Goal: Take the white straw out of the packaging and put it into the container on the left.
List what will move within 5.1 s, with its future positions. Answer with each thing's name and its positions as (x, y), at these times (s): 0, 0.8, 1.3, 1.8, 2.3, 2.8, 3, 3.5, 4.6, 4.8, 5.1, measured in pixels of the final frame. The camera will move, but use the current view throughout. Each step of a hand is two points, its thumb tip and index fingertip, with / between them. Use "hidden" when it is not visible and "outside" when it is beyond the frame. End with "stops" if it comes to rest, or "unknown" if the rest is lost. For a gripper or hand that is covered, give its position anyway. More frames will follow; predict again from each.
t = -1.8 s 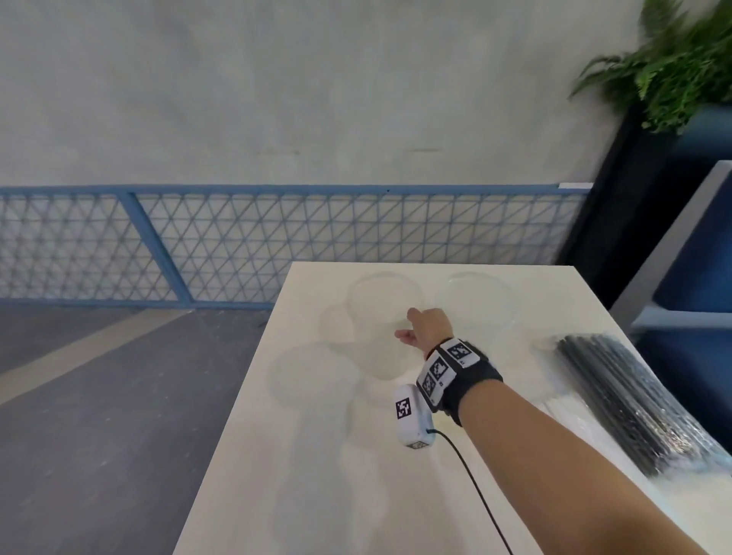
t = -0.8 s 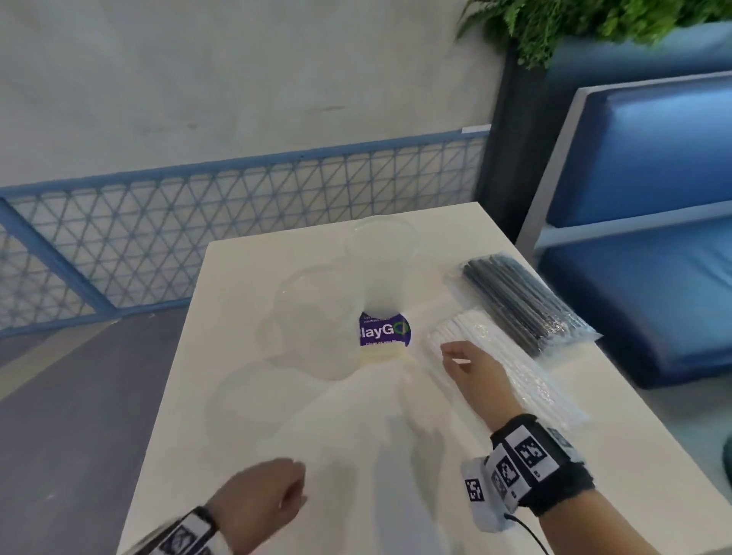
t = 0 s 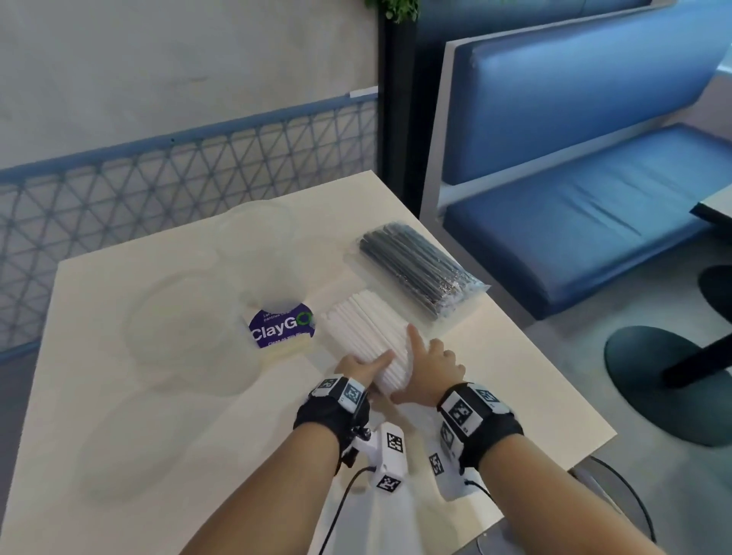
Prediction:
plastic pack of white straws: (375, 343) (343, 335) (274, 404) (258, 412) (257, 410) (254, 420) (251, 425) (256, 422) (254, 444) (242, 447) (208, 447)
left hand: (398, 350)/(375, 368) (357, 387)/(319, 340) (278, 399)/(236, 366) (265, 404)/(218, 370) (256, 406)/(216, 373) (258, 412)/(220, 379) (254, 412)/(221, 381) (256, 407)/(223, 375) (249, 444)/(223, 394) (231, 457)/(204, 408) (209, 459)/(175, 398)
right hand: (386, 397)/(413, 323) (338, 333)/(336, 303) (288, 341)/(300, 301) (300, 326)/(304, 334) (316, 339)/(307, 303) (290, 340)/(287, 346) (268, 345)/(275, 344) (267, 384)/(239, 351) (302, 220)/(306, 210) (251, 279)/(228, 291) (214, 349)/(190, 355)

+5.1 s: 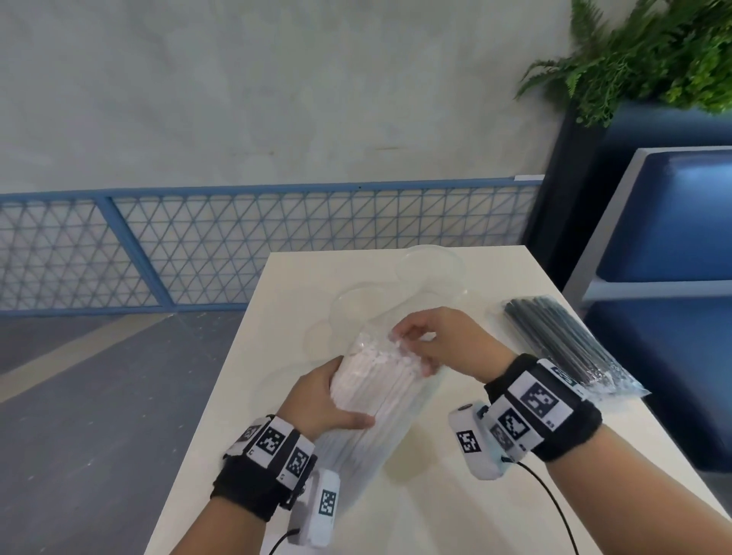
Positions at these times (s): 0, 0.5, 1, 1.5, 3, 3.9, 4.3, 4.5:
plastic pack of white straws: (374, 412) (375, 410) (380, 413) (382, 413) (391, 408) (385, 406) (379, 408) (375, 412)
bunch of white straws: hidden hidden hidden hidden (432, 331) (422, 308) (416, 306) (419, 288)
left hand: (375, 420)/(364, 365) (387, 425)/(373, 365) (388, 410)/(377, 372) (385, 392)/(381, 364) (389, 379)/(384, 366) (386, 364)/(378, 343) (382, 363)/(376, 343) (373, 362)/(370, 345)
right hand: (408, 338)/(390, 336) (379, 382)/(371, 350) (386, 367)/(378, 350) (385, 371)/(384, 350) (429, 303)/(419, 314) (418, 276)/(416, 268) (389, 307)/(396, 298) (396, 280)/(399, 275)

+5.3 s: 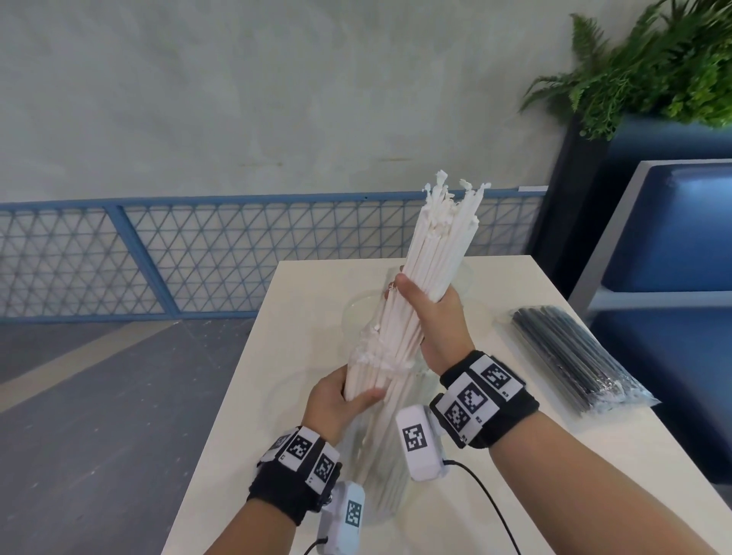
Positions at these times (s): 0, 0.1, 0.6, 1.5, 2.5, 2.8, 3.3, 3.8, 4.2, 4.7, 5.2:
plastic pack of white straws: (379, 421) (376, 420) (368, 419) (365, 413) (368, 420) (365, 420) (364, 423) (357, 416) (346, 406) (339, 391) (326, 381)
bunch of white straws: (423, 275) (425, 274) (428, 258) (408, 252) (426, 247) (410, 240) (404, 225) (440, 214) (453, 215) (483, 164) (428, 195)
left hand: (385, 388)/(375, 373) (376, 384)/(371, 371) (369, 379)/(364, 367) (360, 356)/(358, 347) (364, 365)/(361, 355) (356, 362)/(353, 351) (353, 357)/(359, 347) (339, 356)/(343, 350) (322, 346)/(322, 339) (314, 332)/(309, 326) (305, 325)/(300, 322)
right hand: (396, 277)/(397, 273) (399, 270)/(401, 268) (407, 248)/(408, 249) (371, 278)/(385, 270) (391, 262)/(398, 259) (361, 287)/(376, 273) (363, 283)/(373, 282) (390, 252)/(399, 250) (402, 242)/(406, 239) (432, 198)/(444, 193) (389, 245)/(408, 233)

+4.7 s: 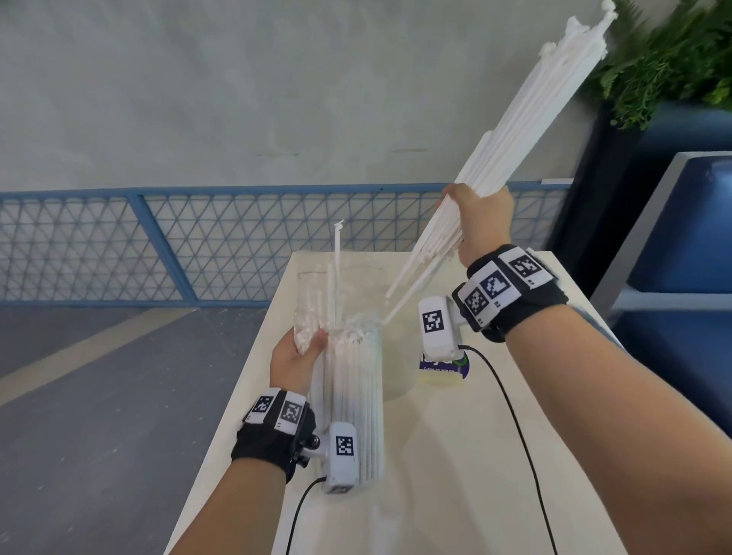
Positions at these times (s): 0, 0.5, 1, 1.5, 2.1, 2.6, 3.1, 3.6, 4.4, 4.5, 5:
plastic pack of white straws: (347, 387) (334, 377) (342, 367) (345, 369) (348, 391) (343, 397) (344, 398) (351, 393) (346, 394) (346, 394) (346, 387)
bunch of white straws: (503, 155) (444, 188) (397, 289) (413, 312) (413, 312) (413, 312) (413, 312) (413, 312) (413, 312) hidden hidden
bunch of white straws: hidden hidden hidden hidden hidden hidden hidden (345, 308) (368, 260) (371, 257) (410, 235)
left hand: (323, 327)/(318, 321) (314, 320)/(309, 316) (314, 320)/(313, 311) (325, 327)/(322, 317) (359, 396)/(337, 342) (366, 418)/(336, 335) (360, 410)/(337, 355) (360, 393)/(344, 355) (356, 377)/(342, 355) (357, 377)/(343, 355) (347, 372)/(334, 353)
right hand: (448, 191)/(460, 186) (402, 239)/(422, 227) (379, 285)/(389, 272) (380, 294)/(390, 280) (342, 364)/(343, 335) (331, 384)/(343, 364) (317, 375)/(327, 368) (329, 267)/(341, 269) (350, 252)/(345, 264) (360, 238)/(356, 246) (413, 203)/(414, 208)

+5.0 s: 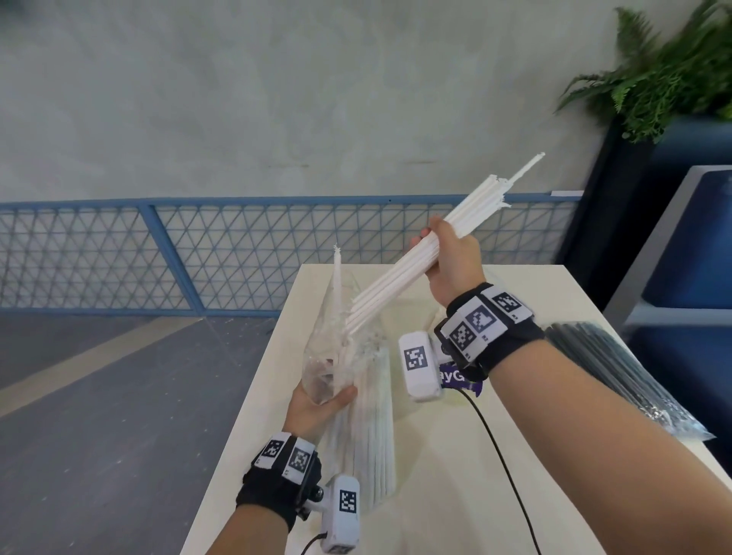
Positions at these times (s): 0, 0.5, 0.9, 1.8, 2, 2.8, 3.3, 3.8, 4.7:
plastic pack of white straws: (358, 407) (351, 398) (353, 397) (345, 388) (348, 390) (340, 382) (347, 374) stops
bunch of white straws: (426, 253) (440, 245) (411, 311) hidden hidden hidden hidden hidden hidden
left hand: (360, 392)/(346, 371) (350, 379)/(334, 360) (353, 384)/(337, 358) (348, 383)/(335, 355) (352, 386)/(334, 351) (364, 406)/(342, 367) (369, 394)/(332, 342) (365, 390)/(331, 349) (364, 390)/(334, 351)
right hand: (430, 221)/(430, 226) (426, 224)/(428, 227) (400, 278)/(409, 264) (399, 293)/(411, 269) (369, 338)/(383, 305) (348, 381)/(371, 328) (385, 336)/(383, 317) (359, 356)/(349, 320) (346, 373)/(347, 351)

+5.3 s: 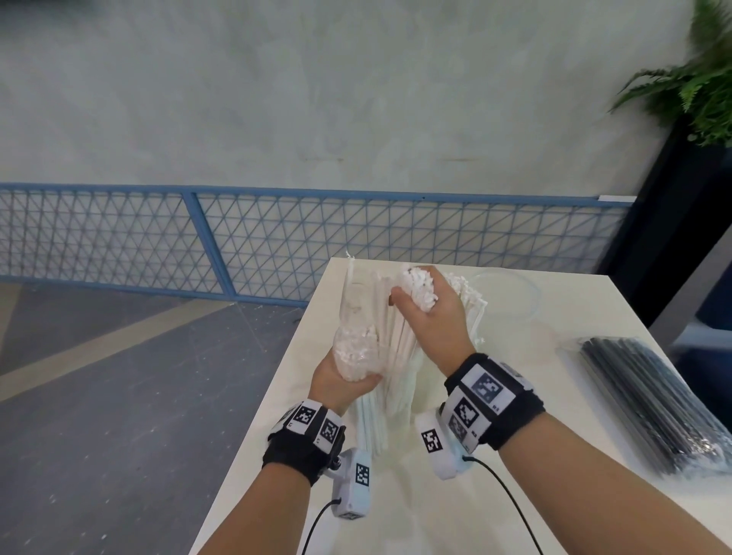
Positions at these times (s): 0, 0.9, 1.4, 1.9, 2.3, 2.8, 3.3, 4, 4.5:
plastic pack of white straws: (366, 372) (369, 372) (373, 371) (366, 370) (372, 373) (369, 371) (367, 374) (366, 383) (365, 390)
bunch of white straws: (407, 326) (431, 286) (494, 258) (454, 285) (447, 311) (450, 321) hidden hidden hidden
left hand: (378, 377)/(359, 351) (384, 373)/(365, 351) (382, 373)/(358, 354) (373, 373)/(350, 351) (372, 375)/(357, 355) (371, 374)/(357, 353) (368, 375)/(354, 356) (372, 385)/(360, 357) (375, 401)/(351, 352)
right hand: (393, 288)/(399, 281) (400, 287)/(405, 289) (483, 237)/(485, 240) (433, 269)/(452, 260) (428, 293)/(441, 277) (408, 351)/(460, 290) (437, 294)/(440, 285) (388, 336)/(388, 310) (368, 382)/(359, 332)

